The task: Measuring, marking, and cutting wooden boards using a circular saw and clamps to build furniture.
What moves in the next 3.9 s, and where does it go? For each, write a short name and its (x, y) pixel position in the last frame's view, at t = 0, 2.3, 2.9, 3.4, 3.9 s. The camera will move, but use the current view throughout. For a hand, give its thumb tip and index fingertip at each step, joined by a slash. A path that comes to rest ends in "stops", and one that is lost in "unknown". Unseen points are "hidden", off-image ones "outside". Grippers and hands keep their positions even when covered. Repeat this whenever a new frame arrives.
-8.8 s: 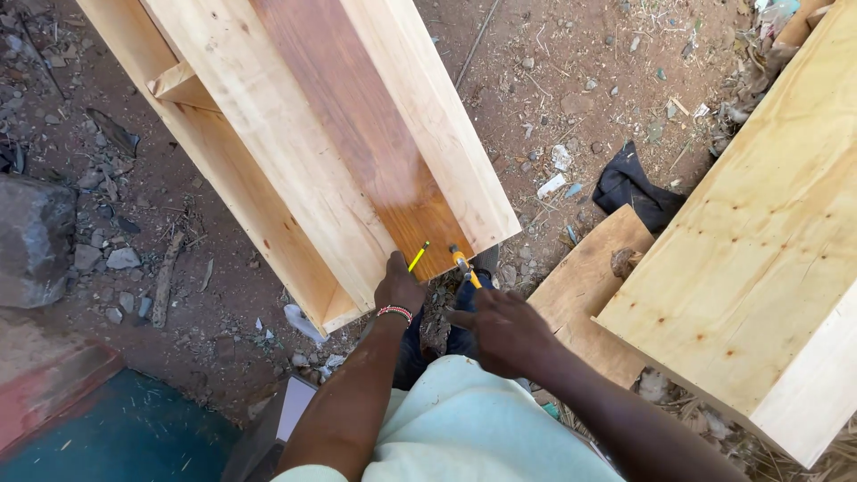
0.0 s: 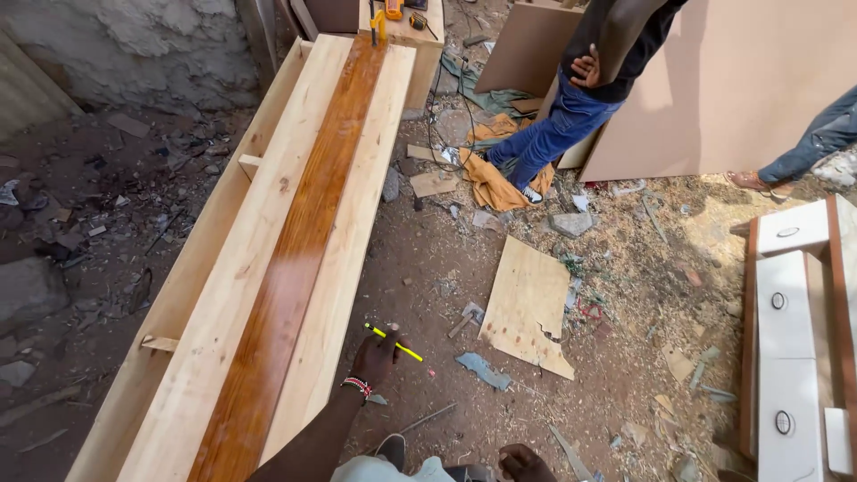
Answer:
orange circular saw: (398, 7) outside outside outside outside
right hand: (501, 450)/(499, 455) outside outside outside outside

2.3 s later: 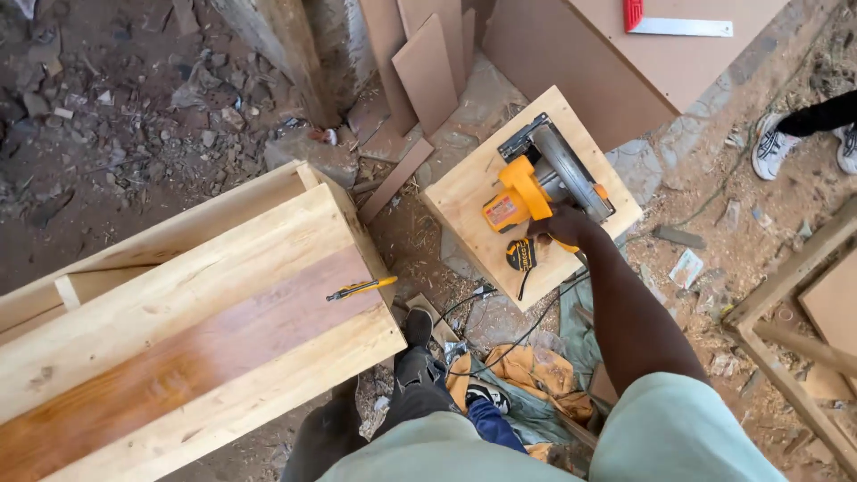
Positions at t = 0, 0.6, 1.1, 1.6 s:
orange circular saw: (545, 185) (530, 257) outside outside
right hand: (526, 236)/(534, 236) (572, 222)/(563, 216) (544, 378)/(519, 387) (452, 443)/(447, 420)

